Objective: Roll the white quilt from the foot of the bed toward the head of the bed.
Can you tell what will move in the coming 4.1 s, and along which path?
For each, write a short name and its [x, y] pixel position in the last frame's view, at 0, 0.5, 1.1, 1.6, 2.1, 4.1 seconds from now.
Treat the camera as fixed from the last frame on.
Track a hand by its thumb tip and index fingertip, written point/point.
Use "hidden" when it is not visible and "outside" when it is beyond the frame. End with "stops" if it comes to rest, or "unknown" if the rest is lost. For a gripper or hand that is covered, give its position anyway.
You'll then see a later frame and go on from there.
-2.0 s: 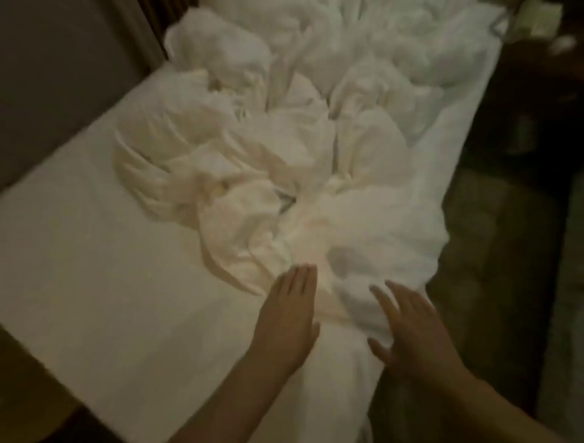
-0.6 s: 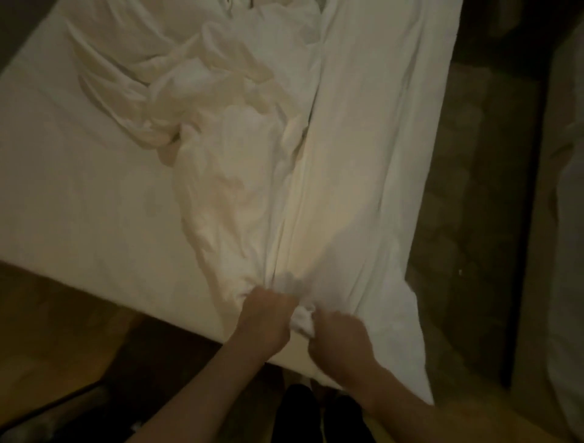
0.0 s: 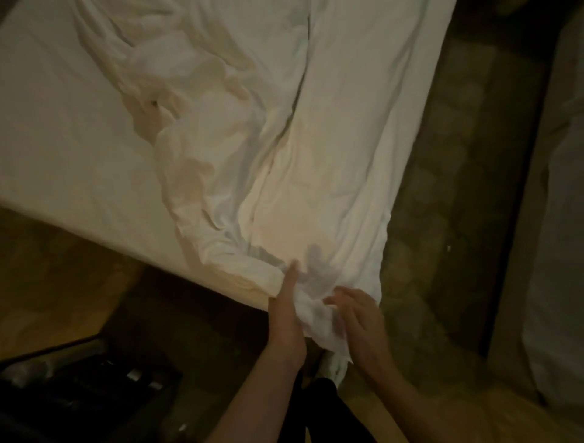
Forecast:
white quilt: [265, 137] [292, 145] [294, 144] [275, 148] [263, 137] [172, 122]
left hand: [293, 261]/[299, 273] [325, 281]/[320, 280] [285, 243]/[285, 254] [280, 296]/[278, 299] [213, 218]/[231, 221] [102, 192]/[119, 213]
right hand: [339, 297]/[324, 301] [350, 267]/[346, 273] [368, 291]/[370, 291] [369, 299]/[392, 303] [298, 243]/[293, 241] [163, 236]/[180, 246]

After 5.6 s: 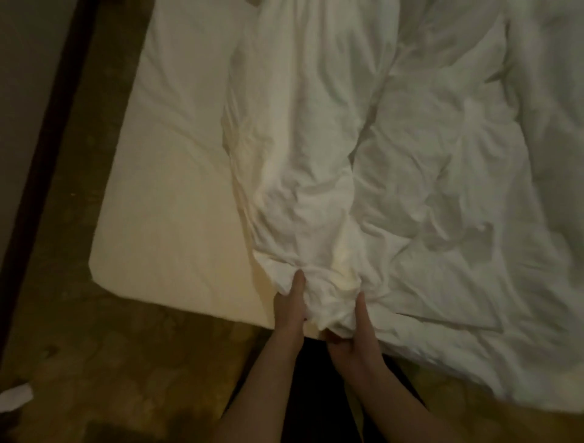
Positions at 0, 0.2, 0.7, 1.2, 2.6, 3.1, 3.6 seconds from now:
white quilt: [406, 178] [411, 169] [387, 162] [349, 153] [256, 188] [215, 198] [171, 210]
left hand: [303, 271]/[303, 280] [313, 271]/[308, 279] [243, 233]/[230, 244] [230, 156]/[258, 172] [131, 215]/[160, 224] unknown
right hand: [354, 291]/[329, 293] [340, 268]/[312, 278] [309, 279]/[318, 286] [275, 232]/[270, 222] [181, 274]/[194, 271] unknown

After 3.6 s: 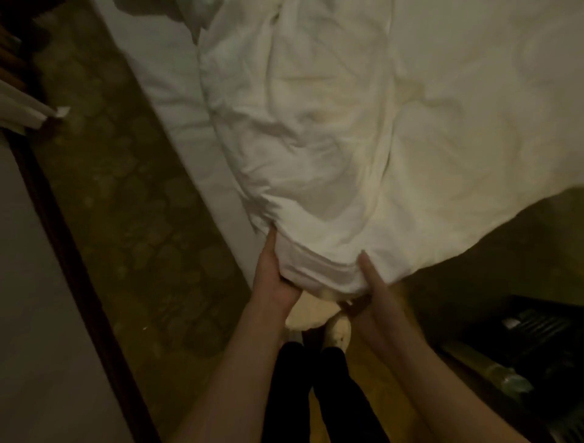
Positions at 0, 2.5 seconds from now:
white quilt: [374, 128] [261, 64]
left hand: [279, 221]/[300, 225] [190, 248]/[194, 261]
right hand: [358, 252]/[354, 247] [169, 278]/[221, 286]

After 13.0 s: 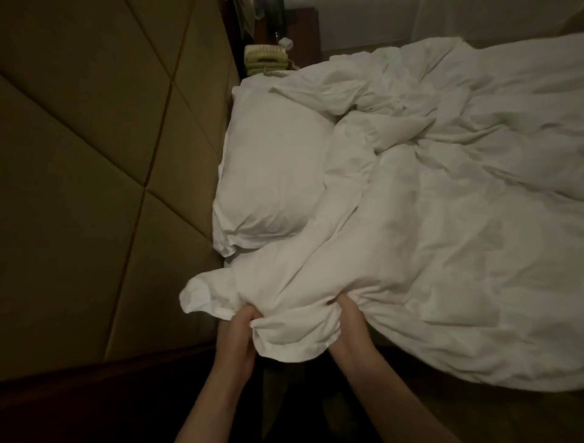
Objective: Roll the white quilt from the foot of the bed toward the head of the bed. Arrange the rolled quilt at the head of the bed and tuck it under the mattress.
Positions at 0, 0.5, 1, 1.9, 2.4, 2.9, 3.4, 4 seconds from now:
white quilt: [429, 215] [383, 212] [417, 215] [312, 188] [312, 184] [302, 142] [304, 145] [293, 95]
left hand: [260, 316]/[248, 318] [286, 280]/[267, 276] [292, 260]/[281, 257] [248, 270]/[225, 252] [214, 257]/[212, 245] [244, 180]/[218, 173] [223, 174]/[223, 172] [239, 115]/[225, 120]
right hand: [359, 291]/[348, 292] [314, 325]/[308, 336] [351, 320]/[341, 327] [245, 233]/[236, 231] [265, 183]/[262, 181] [243, 180]/[235, 177] [290, 135]/[285, 135] [247, 130]/[246, 135]

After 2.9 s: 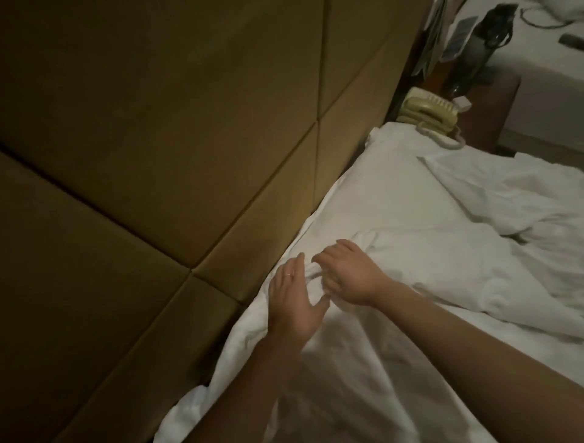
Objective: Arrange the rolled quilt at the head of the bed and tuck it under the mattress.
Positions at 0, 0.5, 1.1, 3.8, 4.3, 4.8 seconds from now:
white quilt: [447, 292] [440, 285] [463, 202] [409, 202] [409, 192] [410, 180]
left hand: [331, 292]/[303, 255] [308, 254]/[310, 253] [372, 191]/[348, 181] unknown
right hand: [329, 278]/[320, 264] [422, 245]/[413, 237] [367, 206]/[362, 208] [383, 136]/[404, 133] unknown

